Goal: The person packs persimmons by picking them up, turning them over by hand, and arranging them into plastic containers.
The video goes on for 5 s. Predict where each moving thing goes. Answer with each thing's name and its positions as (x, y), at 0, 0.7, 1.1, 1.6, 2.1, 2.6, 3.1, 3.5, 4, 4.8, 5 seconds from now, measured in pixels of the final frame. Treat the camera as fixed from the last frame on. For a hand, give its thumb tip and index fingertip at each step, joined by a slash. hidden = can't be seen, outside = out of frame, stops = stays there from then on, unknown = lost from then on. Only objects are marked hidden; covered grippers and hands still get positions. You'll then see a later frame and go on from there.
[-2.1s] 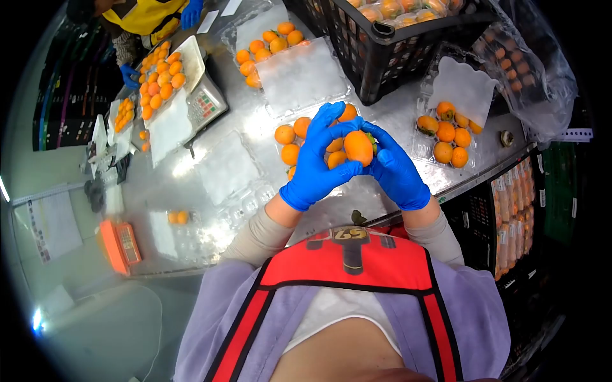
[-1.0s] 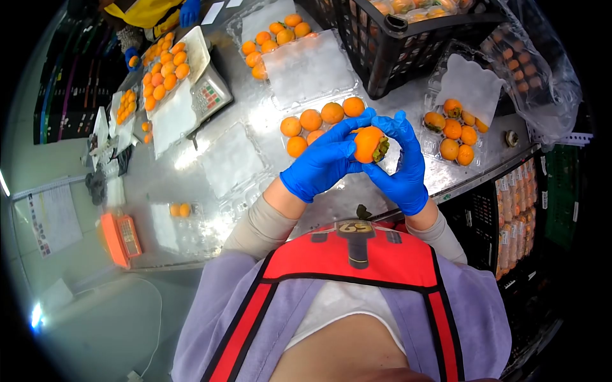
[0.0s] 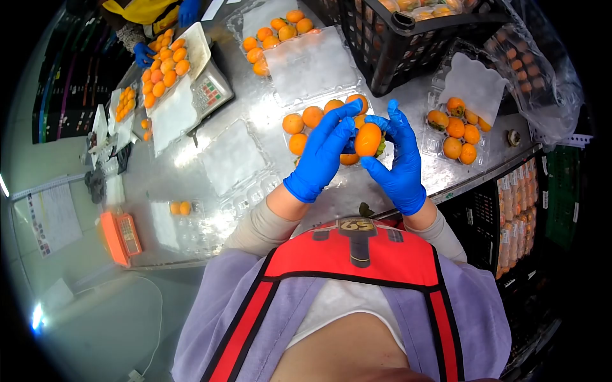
orange persimmon: (368, 140) (367, 140) (369, 141) (362, 145) (364, 140) (358, 134) (362, 131) (400, 130) (345, 150) (349, 146) (355, 154)
left hand: (349, 124)/(356, 106) (360, 157)/(361, 107) (362, 154)/(358, 108) (352, 158)/(357, 108) (362, 159)/(352, 104) (355, 152)/(354, 106) (359, 157)/(351, 105) (320, 136)/(301, 99) (354, 168)/(351, 116) (358, 166)/(346, 112) (362, 169)/(356, 124)
right hand: (364, 160)/(390, 109) (362, 161)/(381, 117) (364, 159)/(385, 116) (359, 163)/(381, 117) (362, 159)/(378, 118) (372, 151)/(388, 105) (383, 131)/(366, 109) (409, 133)/(406, 114) (380, 142)/(366, 129) (372, 134)/(369, 128) (359, 161)/(360, 138)

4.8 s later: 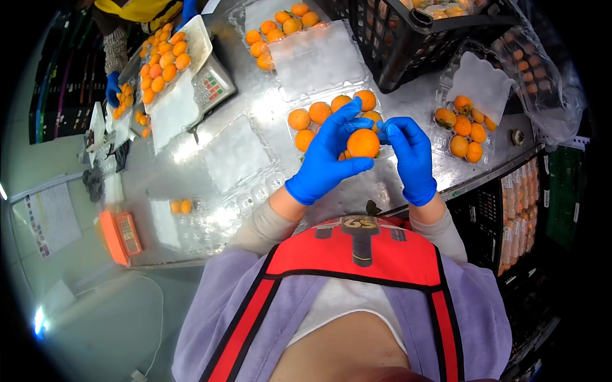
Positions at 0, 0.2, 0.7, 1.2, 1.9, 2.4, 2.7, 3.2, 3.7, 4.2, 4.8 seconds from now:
orange persimmon: (363, 144) (367, 152) (380, 147) (378, 145) stops
orange persimmon: (333, 156) (333, 156) (333, 156) (333, 156) (345, 145) (356, 137) (355, 136) (351, 141) (362, 135) (372, 154) (332, 160)
left hand: (371, 165)/(359, 108) (372, 167)/(367, 121) (312, 148)/(303, 125) (322, 161)/(318, 138) (345, 163)/(339, 125) (355, 156)/(353, 114) (347, 132)/(346, 99) (343, 146)/(345, 98) (349, 150)/(338, 100) (314, 171)/(310, 147) (313, 151)/(296, 132)
right hand: (385, 132)/(381, 126) (369, 159)/(370, 135) (378, 157)/(385, 135) (379, 153)/(388, 126) (377, 147)/(372, 118) (369, 146)/(360, 111) (356, 152)/(372, 104) (352, 156)/(367, 122) (364, 148)/(374, 113) (372, 164)/(373, 137) (336, 171)/(332, 155)

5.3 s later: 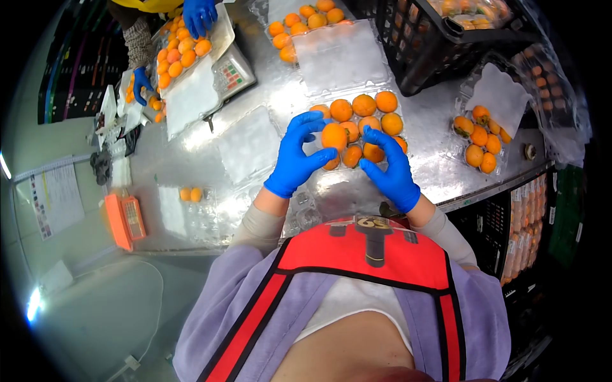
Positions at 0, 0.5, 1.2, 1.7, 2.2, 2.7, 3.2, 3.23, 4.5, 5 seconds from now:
orange persimmon: (334, 137) (366, 137) (362, 138) (371, 136) (366, 141) (365, 142) (375, 136) (377, 135) (160, 70) (165, 59)
left hand: (334, 152)/(325, 125) (360, 163)/(353, 105) (361, 162)/(348, 95) (367, 166)/(341, 86) (361, 159)/(360, 100) (354, 148)/(368, 124) (332, 122)/(327, 95) (335, 126)/(324, 91) (171, 66)/(153, 67) (176, 57)/(158, 55)
right hand: (363, 163)/(366, 136) (367, 157)/(375, 105) (370, 161)/(394, 106) (369, 157)/(391, 98) (365, 158)/(382, 121) (362, 160)/(379, 120) (371, 156)/(386, 105) (378, 152)/(388, 102) (438, 138)/(442, 120) (430, 139)/(434, 121)

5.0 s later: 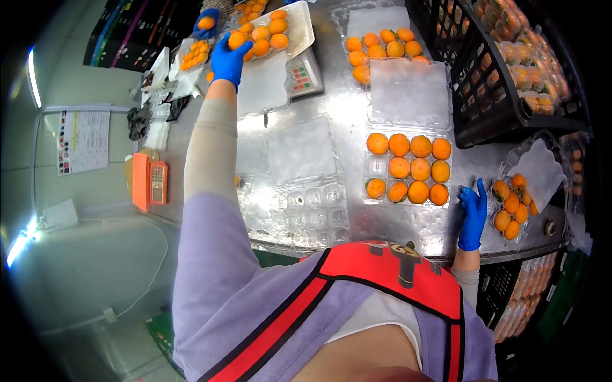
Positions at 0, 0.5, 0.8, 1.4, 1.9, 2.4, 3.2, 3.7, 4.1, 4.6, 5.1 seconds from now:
orange persimmon: (238, 41) (241, 28) (248, 19) hidden hidden hidden hidden hidden hidden hidden hidden
orange persimmon: (441, 148) (441, 148) (441, 148) (441, 148) (441, 148) (441, 148) (444, 150) (454, 147) (455, 164) (465, 155) (450, 154)
left hand: (251, 43)/(231, 35) (257, 28)/(235, 23) (257, 19)/(243, 18) (248, 19)/(242, 13) (356, 143)/(351, 118) (408, 156)/(414, 129) (440, 151)/(452, 139) (447, 161)/(458, 126) (444, 185)/(451, 130) (428, 157)/(427, 108) (416, 152)/(418, 129)
right hand: (470, 195)/(477, 179) (468, 194)/(474, 179) (465, 197)/(471, 184) (465, 197)/(472, 183) (460, 197)/(468, 184) (460, 196)/(469, 184) (460, 196)/(468, 184) (463, 194)/(472, 178) (464, 183)/(467, 145) (464, 168)/(477, 139) (447, 163)/(454, 141)

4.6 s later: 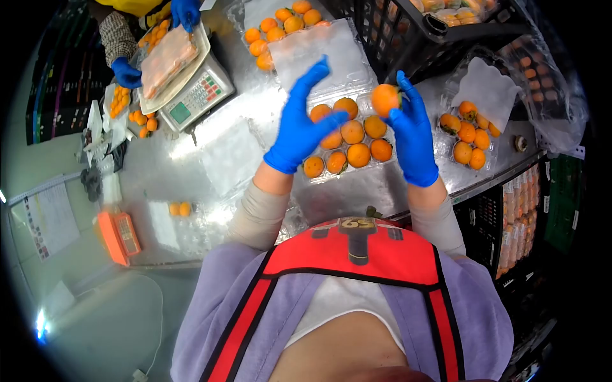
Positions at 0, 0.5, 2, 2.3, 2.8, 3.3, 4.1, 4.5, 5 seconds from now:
orange persimmon: (386, 100) (378, 106) (366, 103) stops
orange persimmon: (345, 109) (345, 109) (347, 109) (345, 107) (358, 109) (359, 111) (359, 123) (342, 114) (346, 117)
left hand: (344, 117)/(325, 69) (342, 117)/(335, 93) (349, 119)/(344, 97) (348, 114)/(342, 96) (337, 104)/(358, 103) (326, 106)/(331, 91) (364, 151)/(349, 104) (342, 134)/(335, 94) (328, 117)/(341, 98)
right hand: (389, 115)/(397, 80) (377, 116)/(378, 92) (388, 114)/(391, 94) (385, 120)/(386, 99) (358, 130)/(372, 91) (353, 129)/(369, 94) (351, 149)/(374, 89) (382, 123)/(386, 92) (375, 127)/(377, 99)

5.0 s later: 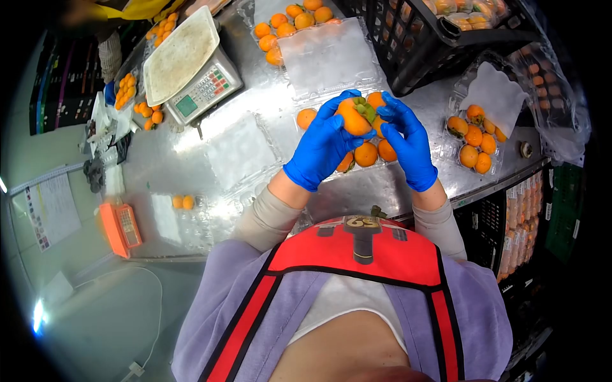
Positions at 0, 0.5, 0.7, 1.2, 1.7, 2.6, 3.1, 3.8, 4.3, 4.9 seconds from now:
orange persimmon: (356, 116) (347, 110) (347, 110) (359, 118) (369, 121) hidden hidden hidden hidden hidden
orange persimmon: (331, 115) (331, 115) (331, 115) (331, 115) (331, 115) (331, 115) (332, 113) (343, 111) (368, 117) (364, 118)
left hand: (339, 115)/(352, 96) (331, 104)/(354, 102) (332, 108)/(348, 100) (363, 140)/(348, 98) (368, 147)/(352, 102) (303, 121)/(290, 100) (333, 121)/(334, 96) (341, 123)/(334, 86) (348, 129)/(341, 87) (364, 143)/(347, 91)
right hand: (384, 127)/(388, 98) (380, 130)/(381, 101) (390, 124)/(391, 98) (373, 132)/(376, 96) (391, 127)/(373, 95) (551, 82)/(545, 64) (427, 122)/(422, 104) (388, 129)/(377, 116) (373, 135)/(381, 92) (379, 137)/(396, 85)

